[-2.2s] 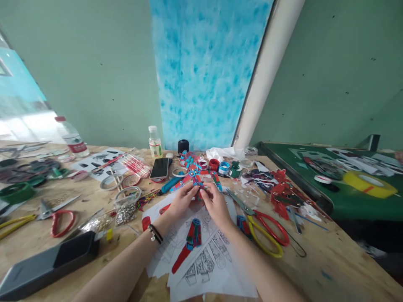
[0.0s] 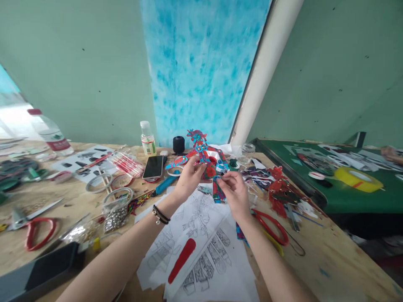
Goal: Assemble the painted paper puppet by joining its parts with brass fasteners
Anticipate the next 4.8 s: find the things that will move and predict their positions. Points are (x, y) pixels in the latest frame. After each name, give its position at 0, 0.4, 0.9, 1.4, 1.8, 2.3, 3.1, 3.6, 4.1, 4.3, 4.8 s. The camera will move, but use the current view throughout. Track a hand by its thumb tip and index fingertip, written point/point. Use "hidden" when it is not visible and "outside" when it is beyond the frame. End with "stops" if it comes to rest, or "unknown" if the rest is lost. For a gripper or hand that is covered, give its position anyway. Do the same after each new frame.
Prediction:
red and blue jointed paper puppet: (202, 154) (209, 153) (208, 149) (205, 152) (215, 153) (215, 154) (212, 153) (210, 151) (203, 149) (192, 138) (163, 124)
red and blue patterned paper leg piece: (218, 190) (215, 191) (216, 188) (217, 189) (215, 190) (217, 189) (217, 189) (215, 188) (212, 184) (205, 168) (195, 159)
left hand: (210, 163)/(205, 162) (216, 171)/(213, 162) (218, 175)/(216, 164) (219, 173)/(213, 172) (216, 175)/(214, 171) (218, 175)/(213, 169) (220, 178)/(215, 170) (218, 177)/(212, 169) (213, 171)/(208, 163) (203, 159)/(197, 153) (191, 147)/(185, 139)
right hand: (218, 180)/(224, 177) (216, 180)/(222, 179) (218, 179)/(219, 177) (219, 179)/(218, 179) (217, 180)/(216, 182) (218, 179)/(218, 178) (218, 179)/(218, 178) (218, 179)/(216, 178) (218, 179)/(214, 181) (234, 173)/(229, 176) (211, 194)/(210, 193)

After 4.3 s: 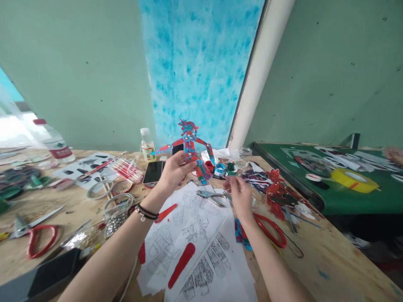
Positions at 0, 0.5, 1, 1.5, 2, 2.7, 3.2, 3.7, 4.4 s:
red and blue jointed paper puppet: (190, 144) (162, 132) (179, 146) (192, 151) (194, 158) (198, 164) (200, 171) (199, 168) (210, 160)
red and blue patterned paper leg piece: (203, 173) (193, 164) (196, 175) (203, 181) (204, 181) (206, 185) (206, 186) (207, 186) (207, 193)
silver metal hole punch pliers: (212, 197) (207, 196) (224, 184) (221, 184) (221, 184) (220, 185) (220, 187) (219, 187) (218, 190)
left hand: (200, 164)/(195, 158) (189, 153)/(183, 145) (197, 167)/(195, 162) (203, 174)/(204, 168) (202, 173)/(198, 176) (204, 177)/(203, 178) (204, 179)/(205, 177) (204, 179)/(202, 181) (208, 184)/(205, 182)
right hand: (231, 177)/(226, 180) (210, 199)/(209, 198) (220, 185)/(220, 182) (218, 186)/(219, 181) (219, 186)/(219, 180) (217, 187)/(216, 181) (216, 188)/(216, 183) (221, 189)/(220, 189) (217, 191)/(220, 192)

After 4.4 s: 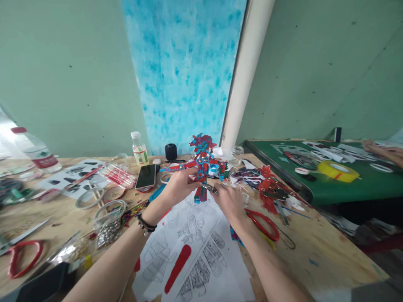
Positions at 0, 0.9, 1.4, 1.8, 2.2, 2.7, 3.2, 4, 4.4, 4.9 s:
red and blue jointed paper puppet: (203, 160) (208, 169) (212, 170) (212, 173) (212, 173) (211, 172) (208, 178) (213, 171) (209, 177) (208, 180)
red and blue patterned paper leg piece: (201, 193) (199, 196) (198, 194) (199, 190) (201, 187) (204, 185) (202, 187) (200, 186) (200, 193) (199, 193)
silver metal hole punch pliers: (212, 190) (211, 191) (210, 190) (212, 189) (216, 189) (215, 186) (216, 189) (213, 189) (212, 201) (209, 203)
left hand: (201, 184)/(198, 183) (200, 184)/(203, 183) (198, 183)/(200, 184) (199, 179)/(199, 179) (202, 178)/(203, 175) (201, 177)/(205, 174) (198, 179)/(205, 176) (199, 177)/(202, 174) (200, 184)/(204, 181) (201, 186)/(206, 183)
right hand: (212, 191)/(215, 192) (209, 189)/(210, 193) (210, 190)/(211, 193) (208, 189)/(206, 182) (210, 188)/(209, 181) (214, 187)/(207, 182) (212, 187)/(206, 182) (208, 189)/(206, 182) (210, 185)/(206, 187) (208, 189)/(207, 191)

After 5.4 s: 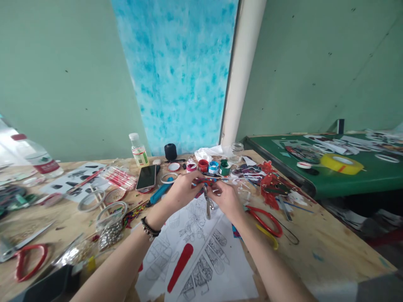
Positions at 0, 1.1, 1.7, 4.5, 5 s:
red and blue jointed paper puppet: (209, 178) (197, 172) (207, 154) (141, 132) (145, 134)
red and blue patterned paper leg piece: hidden (183, 183) (196, 181) (164, 161) (166, 162)
left hand: (202, 185)/(206, 182) (190, 172)/(189, 169) (198, 168)/(193, 168) (160, 148)/(159, 147) (163, 149)/(162, 148)
right hand: (208, 188)/(209, 192) (204, 199)/(197, 191) (217, 165)/(214, 158) unknown

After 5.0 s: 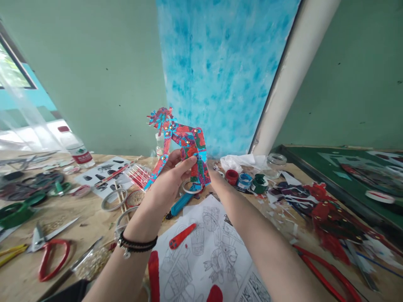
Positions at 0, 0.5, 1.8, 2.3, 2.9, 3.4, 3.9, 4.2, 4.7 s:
red and blue jointed paper puppet: (178, 136) (186, 140) (208, 152) (208, 150) stops
red and blue patterned paper leg piece: (200, 174) (205, 175) (229, 196) (228, 197) (230, 194) (228, 193) (227, 193) (229, 195) (231, 193)
small brass fastener: hidden hidden (223, 174) (226, 168) (229, 168) (226, 168) (224, 168) (225, 169) (229, 169)
left hand: (198, 157)/(195, 155) (208, 160)/(200, 160) (230, 173)/(225, 173) (226, 175)/(222, 178) (229, 171)/(225, 172) (228, 172)/(228, 171) (227, 172)/(225, 170) (230, 172)/(226, 175) (230, 173)/(226, 173)

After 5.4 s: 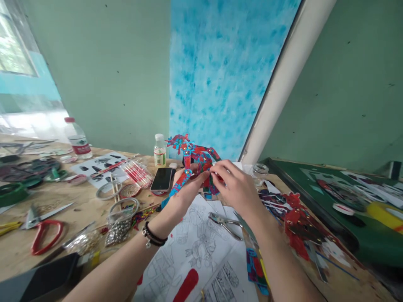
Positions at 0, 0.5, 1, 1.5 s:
red and blue patterned paper leg piece: (210, 189) (208, 181) (211, 183) (218, 189)
left hand: (211, 172)/(208, 170) (205, 168)/(198, 168) (211, 168)/(205, 168) (218, 172)/(210, 172)
right hand: (215, 174)/(209, 173) (204, 258)/(206, 259) outside outside

